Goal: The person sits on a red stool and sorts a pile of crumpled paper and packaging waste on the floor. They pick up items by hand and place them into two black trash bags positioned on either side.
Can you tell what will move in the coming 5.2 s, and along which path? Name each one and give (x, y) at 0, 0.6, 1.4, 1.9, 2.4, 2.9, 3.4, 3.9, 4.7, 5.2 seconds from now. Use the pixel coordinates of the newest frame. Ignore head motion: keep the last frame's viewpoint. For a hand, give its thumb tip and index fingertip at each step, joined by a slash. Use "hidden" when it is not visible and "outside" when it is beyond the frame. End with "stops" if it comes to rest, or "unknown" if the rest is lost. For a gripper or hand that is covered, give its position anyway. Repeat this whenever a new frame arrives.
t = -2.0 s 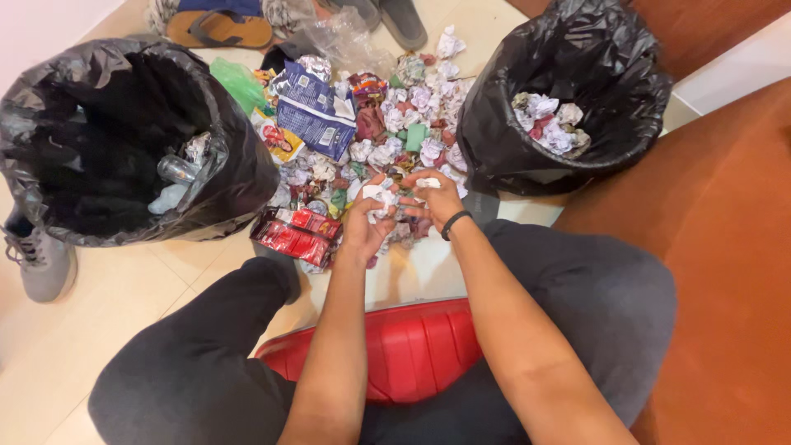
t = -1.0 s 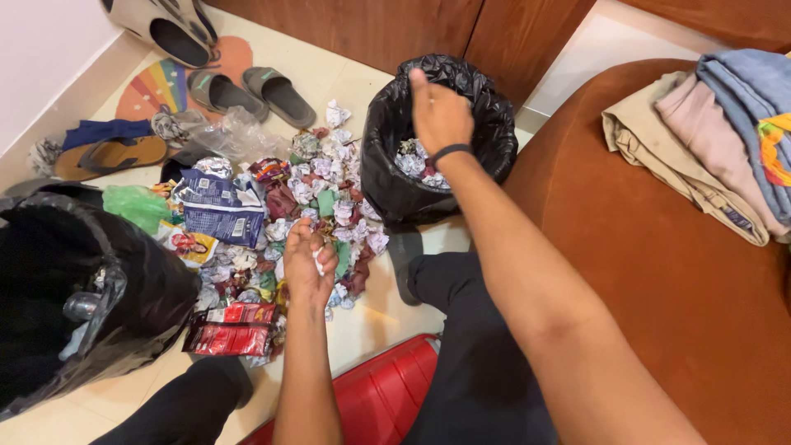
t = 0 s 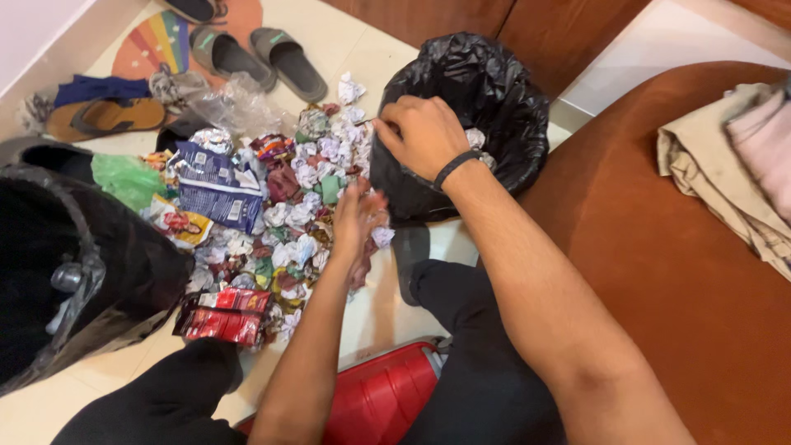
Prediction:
crumpled pinkish-white paper wad: hidden hidden (341, 163) (341, 163) (341, 163) (348, 183) (354, 201) (369, 214) (370, 264) (353, 251)
left hand: (351, 191)/(365, 189) (315, 256)/(321, 253) (309, 241)/(315, 239) (314, 239)/(320, 238) (300, 243)/(304, 241) (293, 243)/(297, 240) (295, 239)/(300, 237) (336, 220)/(335, 213) (341, 252)/(340, 252) (358, 260)/(351, 259)
right hand: (377, 123)/(389, 128) (346, 211)/(354, 186) (350, 213)/(359, 214) (336, 159)/(348, 136) (308, 208)/(324, 185) (358, 210)/(366, 194) (374, 218)/(370, 207) (377, 229)/(386, 216) (392, 240)/(381, 254) (355, 246)/(356, 242)

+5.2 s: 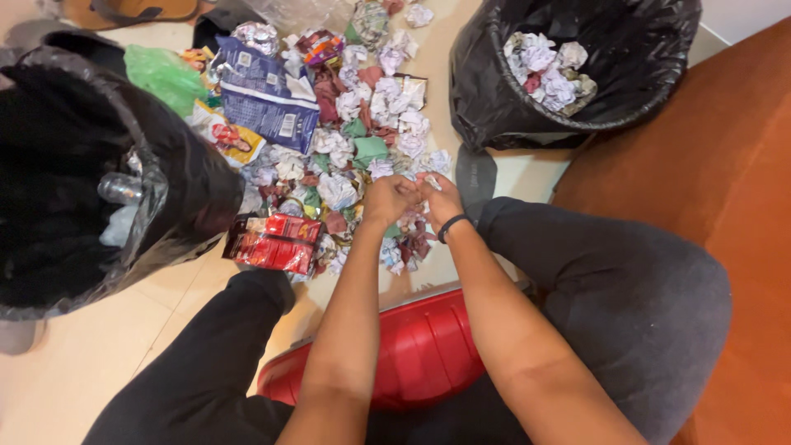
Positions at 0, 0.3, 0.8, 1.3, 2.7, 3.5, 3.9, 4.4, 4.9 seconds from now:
crumpled pinkish-white paper wad: (431, 184) (416, 187) (401, 215) (425, 217) hidden hidden hidden hidden hidden
crumpled bluish-white paper ball: (336, 190) (342, 186) (324, 184) (359, 180) hidden (391, 177) (378, 179) hidden hidden
left hand: (420, 195)/(413, 192) (368, 194)/(343, 183) (336, 178)/(323, 180) (348, 181)/(349, 160) (351, 174)/(376, 150) (350, 165)/(372, 138) (322, 162)/(356, 116) (325, 152)/(364, 129) (303, 160)/(317, 154)
right hand: (418, 179)/(418, 173) (411, 195)/(417, 176) (405, 197)/(410, 192) (441, 124)/(418, 151) (353, 241)/(344, 186) (415, 179)/(377, 172) (396, 206)/(376, 163) (528, 28)/(526, 51) (498, 77)/(502, 55)

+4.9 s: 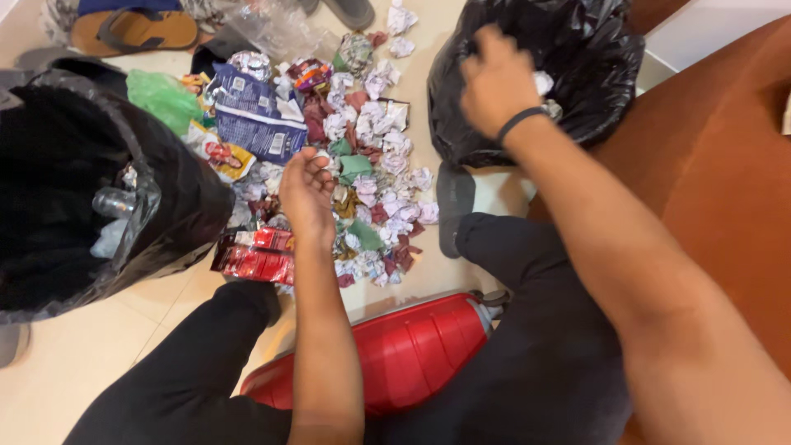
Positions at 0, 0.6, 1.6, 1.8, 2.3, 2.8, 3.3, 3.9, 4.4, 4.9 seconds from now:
crumpled lilac paper ball: hidden hidden (358, 206) (350, 206) (357, 201) (347, 206) (362, 210) hidden hidden (533, 84)
crumpled white paper ball: hidden (403, 195) (386, 196) (371, 204) (386, 199) (393, 193) hidden hidden hidden hidden
left hand: (298, 161)/(311, 156) (384, 199)/(382, 197) (360, 202)/(348, 212) (351, 203)/(349, 199) (352, 209)/(348, 192) (314, 179)/(335, 204) (324, 172)/(345, 197) (378, 158)/(387, 184) (444, 95)/(460, 97) (360, 239)/(362, 248)
right hand: (470, 90)/(473, 72) (417, 195)/(435, 193) (388, 197)/(403, 198) (380, 196)/(390, 191) (378, 183)/(382, 168) (410, 141)/(396, 180) (463, 62)/(459, 99) (556, 25)/(568, 21) (514, 72)/(520, 61) (409, 158)/(416, 147)

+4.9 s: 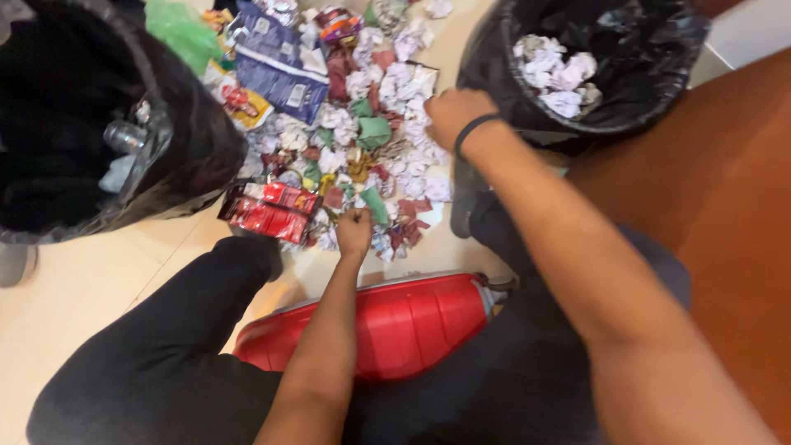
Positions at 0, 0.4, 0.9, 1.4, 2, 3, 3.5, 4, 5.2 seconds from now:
handful of reddish and white paper scraps: (409, 226) (409, 226) (409, 226) (393, 229) (388, 233) (385, 218) (379, 185) (384, 154) hidden
handful of white and pink paper scraps: hidden (416, 203) (415, 210) (412, 217) (408, 223) (409, 218) (395, 189) (410, 153) hidden
left hand: (366, 211)/(367, 220) (404, 251)/(393, 265) (401, 257)/(375, 227) (402, 247)/(380, 218) (397, 244)/(387, 230) (398, 221)/(400, 218) (381, 200)/(365, 170) (392, 169)/(384, 142) (395, 138)/(403, 182)
right hand: (429, 132)/(438, 121) (431, 192)/(441, 175) (419, 222)/(426, 200) (407, 227)/(421, 210) (405, 223)/(415, 215) (414, 184)/(403, 207) (379, 185)/(380, 186) (386, 156)/(390, 148) outside

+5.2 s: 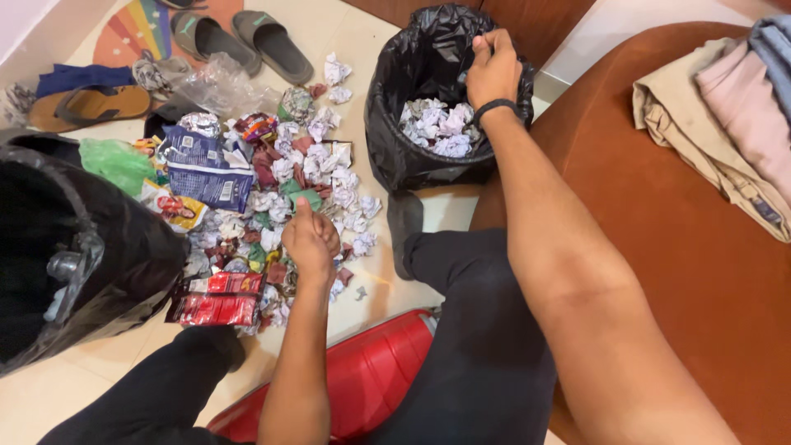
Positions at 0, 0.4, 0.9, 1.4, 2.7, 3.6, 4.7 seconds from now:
handful of reddish and white paper scraps: hidden (355, 238) (430, 112) stops
left hand: (296, 198)/(313, 232) (343, 196)/(361, 219) (404, 92)/(394, 84) (326, 282)/(320, 282) (310, 291)/(317, 314) (341, 294)/(338, 303) (316, 297)/(308, 296)
right hand: (477, 28)/(485, 37) (464, 51)/(467, 53) (488, 29)/(490, 39) (342, 148)/(346, 138) (338, 276)/(353, 295) (328, 283)/(341, 288) (334, 293)/(335, 291)

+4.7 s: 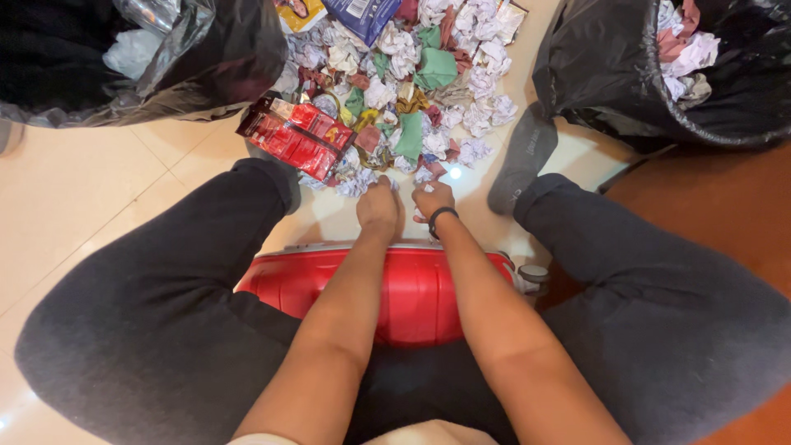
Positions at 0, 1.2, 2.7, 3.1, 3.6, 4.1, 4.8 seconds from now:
handful of bluish-white paper scraps: (426, 189) (406, 193) hidden hidden hidden hidden hidden
handful of white paper scraps: (360, 183) (361, 190) (455, 199) (552, 169) hidden hidden hidden
left hand: (395, 189)/(385, 181) (376, 188)/(366, 195) (426, 117)/(444, 165) (535, 96)/(545, 146) outside (399, 161)/(403, 165) (399, 171)/(398, 173)
right hand: (412, 193)/(414, 192) (403, 190)/(410, 190) outside outside outside (562, 79)/(577, 70) (469, 138)/(490, 112)

